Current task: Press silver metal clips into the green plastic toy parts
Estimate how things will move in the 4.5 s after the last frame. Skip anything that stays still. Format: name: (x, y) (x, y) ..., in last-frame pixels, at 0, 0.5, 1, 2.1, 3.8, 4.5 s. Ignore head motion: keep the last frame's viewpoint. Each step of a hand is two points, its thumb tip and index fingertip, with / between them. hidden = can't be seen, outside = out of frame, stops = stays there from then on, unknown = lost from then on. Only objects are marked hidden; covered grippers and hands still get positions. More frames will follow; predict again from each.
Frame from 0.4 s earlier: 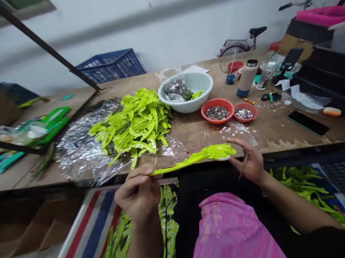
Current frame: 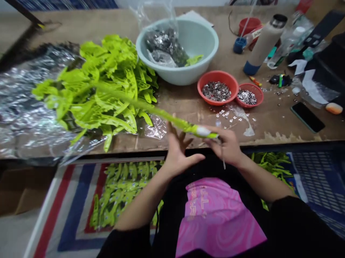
green plastic toy part: (175, 122) (190, 76) (192, 82) (192, 78) (196, 80) (197, 83)
small screwdriver with clear blue handle: (222, 147) (222, 86) (226, 86) (221, 90) (214, 89) (214, 89)
left hand: (200, 156)/(162, 115) (176, 75)/(204, 74) (174, 83)/(206, 83) (197, 91)/(188, 72) (201, 100)/(194, 78) (205, 101)/(196, 79)
right hand: (202, 143)/(199, 132) (214, 91)/(210, 86) (218, 88)/(218, 86) (217, 96)/(213, 91) (200, 86)/(199, 86) (203, 85)/(205, 87)

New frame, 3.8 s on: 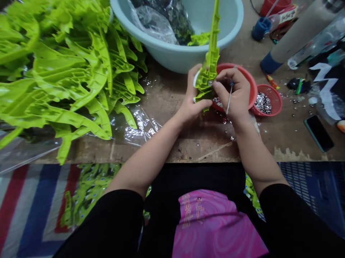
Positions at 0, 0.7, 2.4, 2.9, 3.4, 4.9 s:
green plastic toy part: (208, 72) (209, 77) (208, 90) (206, 93) (207, 76) (213, 94)
small screwdriver with clear blue handle: (231, 90) (232, 92) (271, 92) (261, 90) (246, 87) (247, 103)
left hand: (211, 103)/(205, 68) (217, 107)/(207, 71) (188, 88)/(218, 75) (187, 83)/(213, 86) (195, 86)/(211, 91) (204, 102)/(223, 74)
right hand: (212, 82)/(211, 82) (218, 82)/(220, 86) (258, 96)/(259, 91) unknown

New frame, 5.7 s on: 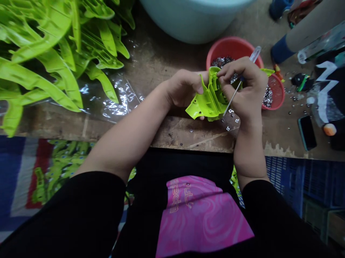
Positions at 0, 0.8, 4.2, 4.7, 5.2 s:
green plastic toy part: (210, 97) (223, 60) hidden outside (255, 212)
small screwdriver with clear blue handle: (241, 82) hidden hidden outside outside
left hand: (203, 91)/(228, 87) (212, 69)/(222, 49) unknown

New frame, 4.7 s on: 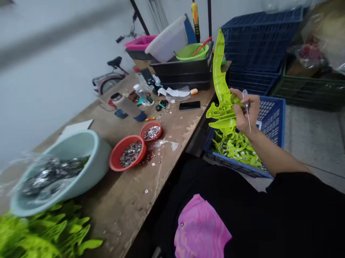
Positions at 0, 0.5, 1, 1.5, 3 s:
green plastic toy part: (224, 104) (226, 157) hidden hidden hidden
green plastic toy part: hidden outside (126, 214) (139, 210) (86, 181)
small screwdriver with clear blue handle: (247, 109) (211, 136) (179, 161) (149, 184) (123, 152)
right hand: (233, 106)/(238, 102) (216, 135)/(215, 133) (131, 171)/(134, 159) (132, 206)/(138, 194) (110, 159)/(112, 155)

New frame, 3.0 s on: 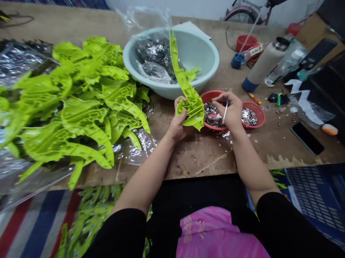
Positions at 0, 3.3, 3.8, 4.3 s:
green plastic toy part: (190, 102) (194, 106) (191, 107) (195, 107)
small screwdriver with clear blue handle: (226, 110) (223, 111) (250, 108) hidden
left hand: (188, 108)/(185, 102) (199, 118)/(190, 102) (184, 108)/(188, 97) (186, 106)/(196, 100)
right hand: (212, 102)/(217, 101) (211, 105)/(216, 108) (245, 112)/(246, 109) unknown

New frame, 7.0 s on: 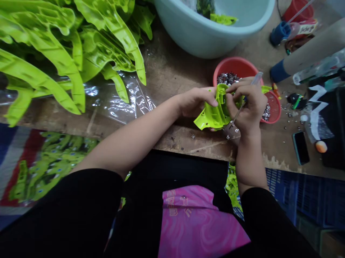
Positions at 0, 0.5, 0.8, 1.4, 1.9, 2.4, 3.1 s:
green plastic toy part: (217, 109) (226, 80) (227, 80) (233, 88) (232, 89) (228, 85) (233, 84)
small screwdriver with clear blue handle: (245, 102) (236, 94) (232, 90) hidden hidden (273, 87) (281, 93)
left hand: (216, 106)/(231, 104) (221, 86)/(223, 69) (223, 90)/(224, 70) (236, 92)/(233, 76) (232, 93)/(234, 72) (219, 87)/(218, 78) (217, 83)/(224, 73)

